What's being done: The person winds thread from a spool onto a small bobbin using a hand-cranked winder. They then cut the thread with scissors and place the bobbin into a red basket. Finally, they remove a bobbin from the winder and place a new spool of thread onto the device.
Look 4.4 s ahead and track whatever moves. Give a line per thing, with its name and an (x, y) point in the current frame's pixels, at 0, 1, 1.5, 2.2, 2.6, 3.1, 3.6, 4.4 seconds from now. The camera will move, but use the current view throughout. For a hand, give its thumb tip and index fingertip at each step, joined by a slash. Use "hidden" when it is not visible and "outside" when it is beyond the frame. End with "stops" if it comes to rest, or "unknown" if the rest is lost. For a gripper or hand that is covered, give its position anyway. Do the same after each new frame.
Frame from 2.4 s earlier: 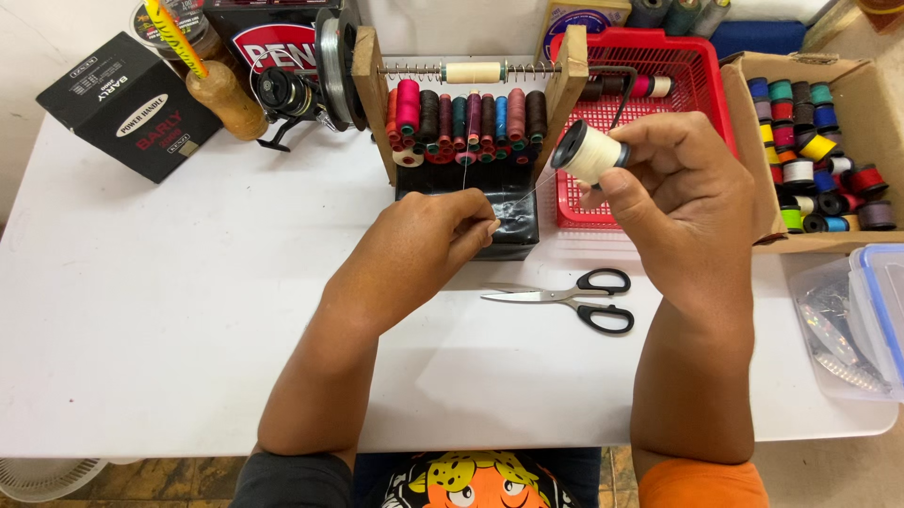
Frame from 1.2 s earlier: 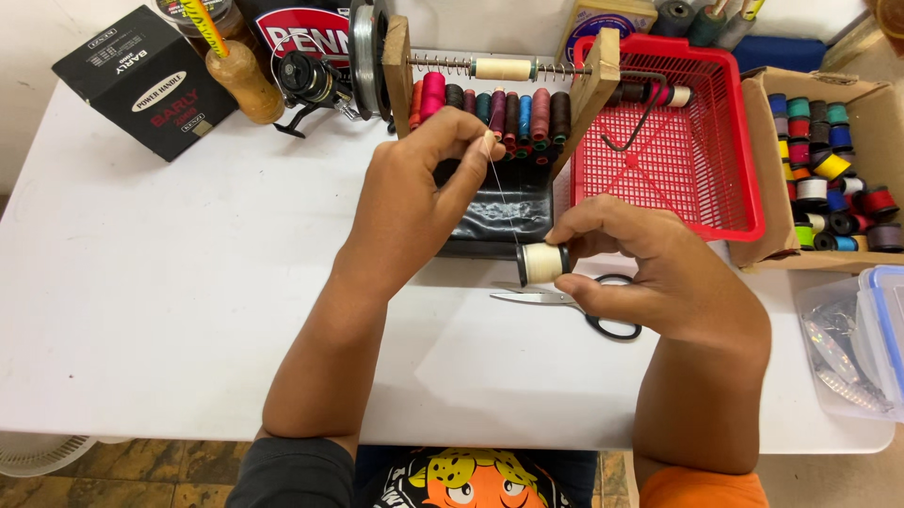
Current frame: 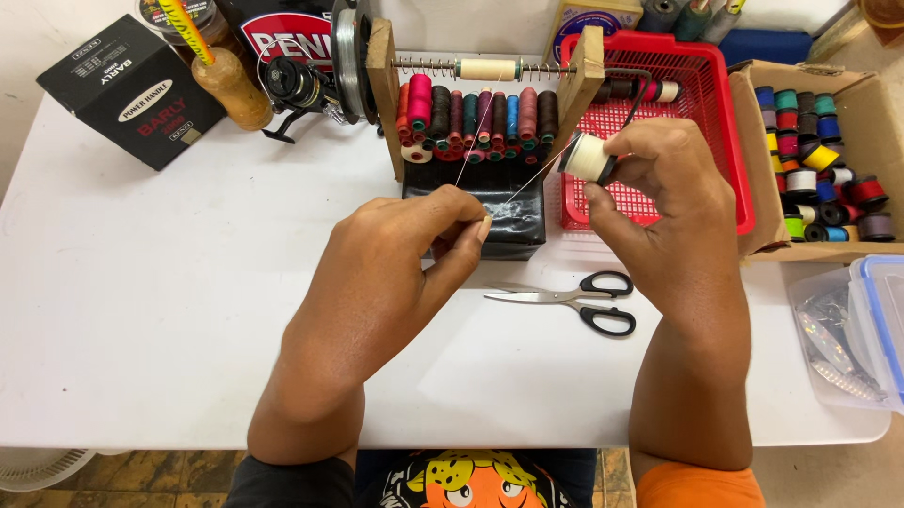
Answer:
black spool of cream thread: (588, 158) (608, 145) (613, 139) (590, 162) (568, 185) (535, 261) (543, 198) (579, 155)
left hand: (474, 233)/(473, 237) (489, 235)/(484, 243) (495, 235)/(489, 243) (500, 215)/(498, 222) (503, 205)/(496, 212) (487, 171)/(486, 177) (476, 162)/(480, 164) (482, 215)/(485, 217)
right hand: (595, 186)/(611, 150) (603, 175)/(636, 132) (608, 167)/(647, 126) (603, 179)/(612, 145) (586, 196)/(581, 166) (558, 283)/(542, 238) (555, 227)/(551, 190) (581, 182)/(597, 146)

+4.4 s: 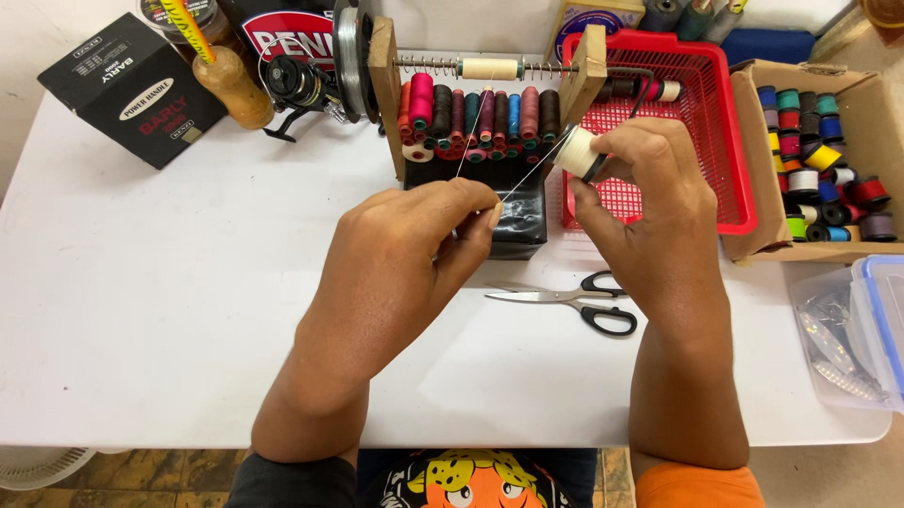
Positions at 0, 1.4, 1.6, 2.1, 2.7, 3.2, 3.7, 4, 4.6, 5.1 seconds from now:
black spool of cream thread: (581, 154) (579, 172) (572, 188) (558, 214) (538, 204) (567, 170) (581, 162) (590, 157) (592, 163) (579, 189)
left hand: (484, 214)/(487, 216) (493, 205)/(486, 209) (493, 200)/(486, 205) (490, 190)/(489, 195) (478, 181)/(483, 183) (492, 211)/(492, 211) (503, 217)/(503, 216) (508, 219)/(506, 216) (544, 216)/(530, 200) (552, 219)/(552, 167)
right hand: (583, 181)/(599, 145) (592, 195)/(610, 159) (590, 213)/(597, 169) (579, 238)/(577, 194) (551, 231)/(546, 203) (571, 199)/(583, 159) (580, 188)/(603, 151) (588, 184)/(626, 149) (610, 178)/(624, 153) (620, 187)/(596, 176)

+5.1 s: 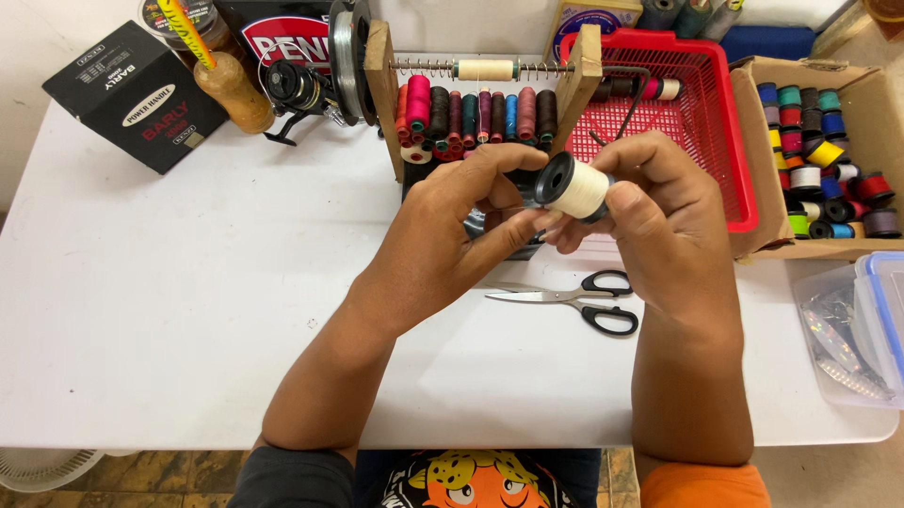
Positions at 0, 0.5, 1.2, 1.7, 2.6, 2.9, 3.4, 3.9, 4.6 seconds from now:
black spool of cream thread: (575, 188) (556, 192) (554, 188) (547, 178) (553, 174) (554, 177) (567, 171) (565, 169) (583, 153)
left hand: (548, 218)/(547, 165) (554, 224)/(549, 163) (539, 216)/(548, 147) (541, 204)/(538, 155) (539, 204)/(534, 166) (539, 203)/(540, 146) (541, 210)/(544, 150) (538, 204)/(541, 152) (544, 212)/(543, 161)
right hand: (615, 185)/(592, 174) (610, 181)/(573, 167) (586, 192)/(577, 166) (558, 207)/(563, 166) (567, 194)/(566, 153) (577, 189)/(561, 157) (578, 188)/(576, 147) (579, 184)/(574, 146) (585, 175)/(610, 138)

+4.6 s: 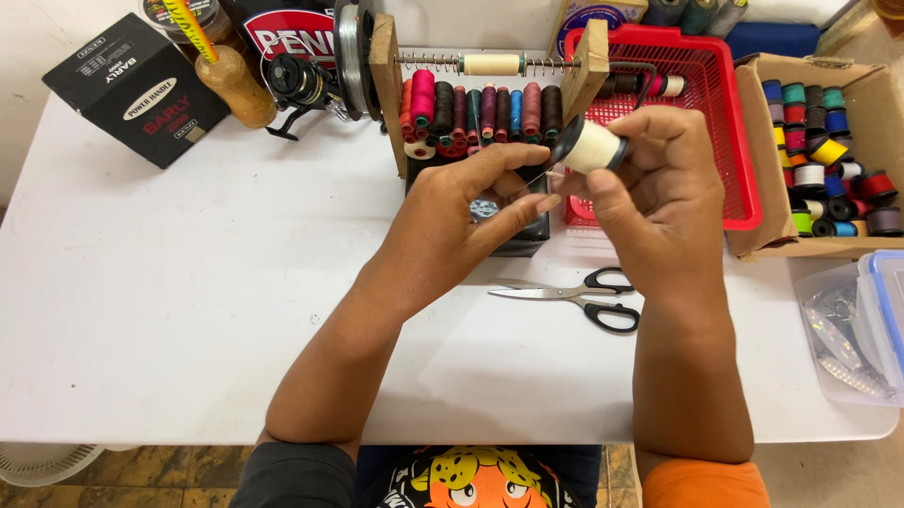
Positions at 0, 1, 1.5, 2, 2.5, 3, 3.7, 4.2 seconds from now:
black spool of cream thread: (590, 148) (566, 268) (543, 242) (602, 149) (616, 145) (617, 162) (584, 229) (547, 227)
left hand: (550, 208)/(550, 156) (520, 176)/(530, 148) (464, 141)/(463, 105) (495, 214)/(496, 200) (506, 247)/(506, 247) (516, 232)/(514, 234) (511, 171)/(512, 177) (474, 147)/(479, 145)
right hand: (593, 171)/(618, 133) (596, 281)/(569, 242) (556, 272)/(549, 235) (602, 182)/(628, 143) (615, 171)/(654, 134) (637, 176)/(650, 152) (612, 237)/(596, 207) (555, 256)/(558, 224)

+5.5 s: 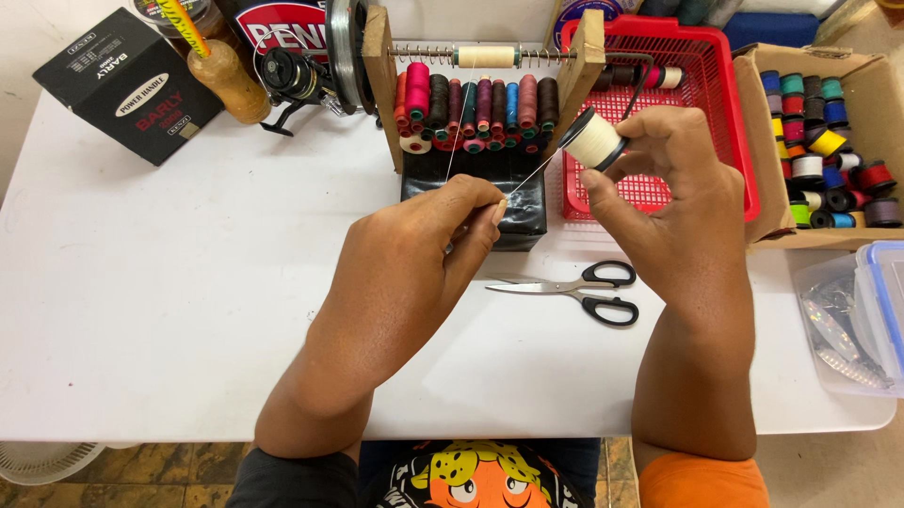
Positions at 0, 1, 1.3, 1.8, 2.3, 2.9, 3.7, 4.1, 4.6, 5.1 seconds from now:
black spool of cream thread: (593, 143) (601, 158) (584, 183) (551, 287) (546, 248) (591, 139) (611, 127) (622, 124) (614, 132) (597, 147)
left hand: (493, 215)/(492, 219) (504, 202)/(501, 202) (504, 197)/(503, 200) (502, 189)/(504, 191) (469, 161)/(476, 152) (500, 214)/(504, 213) (537, 222)/(537, 214) (524, 205)/(527, 203) (521, 208)/(526, 209) (529, 204)/(530, 212)
right hand: (584, 173)/(626, 133) (627, 170)/(625, 147) (618, 195)/(604, 168) (584, 294)/(555, 263) (568, 276)/(553, 235) (580, 174)/(626, 139) (603, 161)/(653, 127) (619, 154)/(663, 117) (626, 154)/(653, 122) (623, 154)/(627, 128)

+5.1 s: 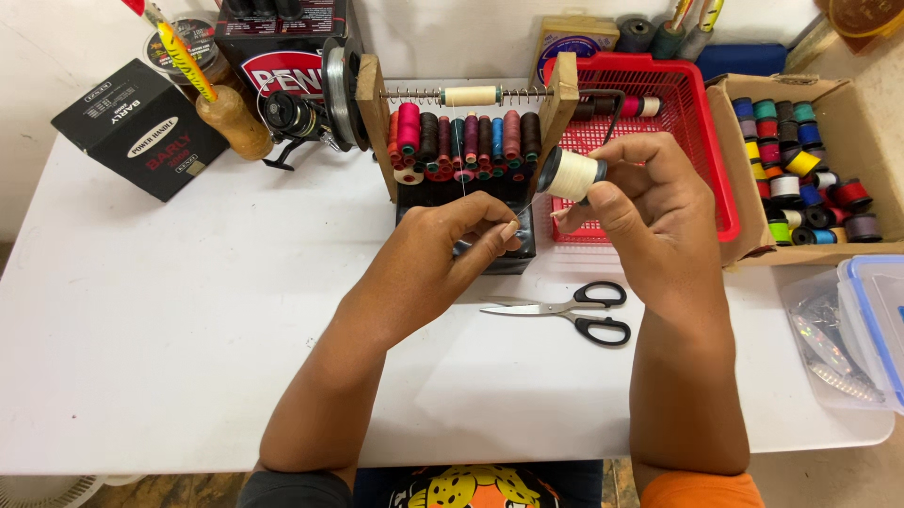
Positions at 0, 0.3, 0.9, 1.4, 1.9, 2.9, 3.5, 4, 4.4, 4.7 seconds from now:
black spool of cream thread: (571, 176) (567, 188) (645, 154) (574, 235) (517, 250) (493, 221) (485, 262) (478, 273) (474, 279) (476, 280)
left hand: (511, 230)/(514, 237) (526, 237)/(533, 234) (520, 205)/(522, 227) (456, 183)/(468, 209) (431, 211)/(474, 193) (437, 215)/(462, 206) (474, 226)/(484, 245) (475, 225)/(498, 233) (443, 190)/(492, 209) (476, 190)/(494, 197)
right hand: (594, 183)/(598, 158) (603, 191)/(587, 172) (683, 169)/(654, 138) (611, 228)/(575, 204) (535, 270)/(520, 238) (507, 248)/(505, 211) (503, 289)/(491, 246) (499, 295)/(475, 261) (490, 299)/(473, 269) (494, 299)/(473, 271)

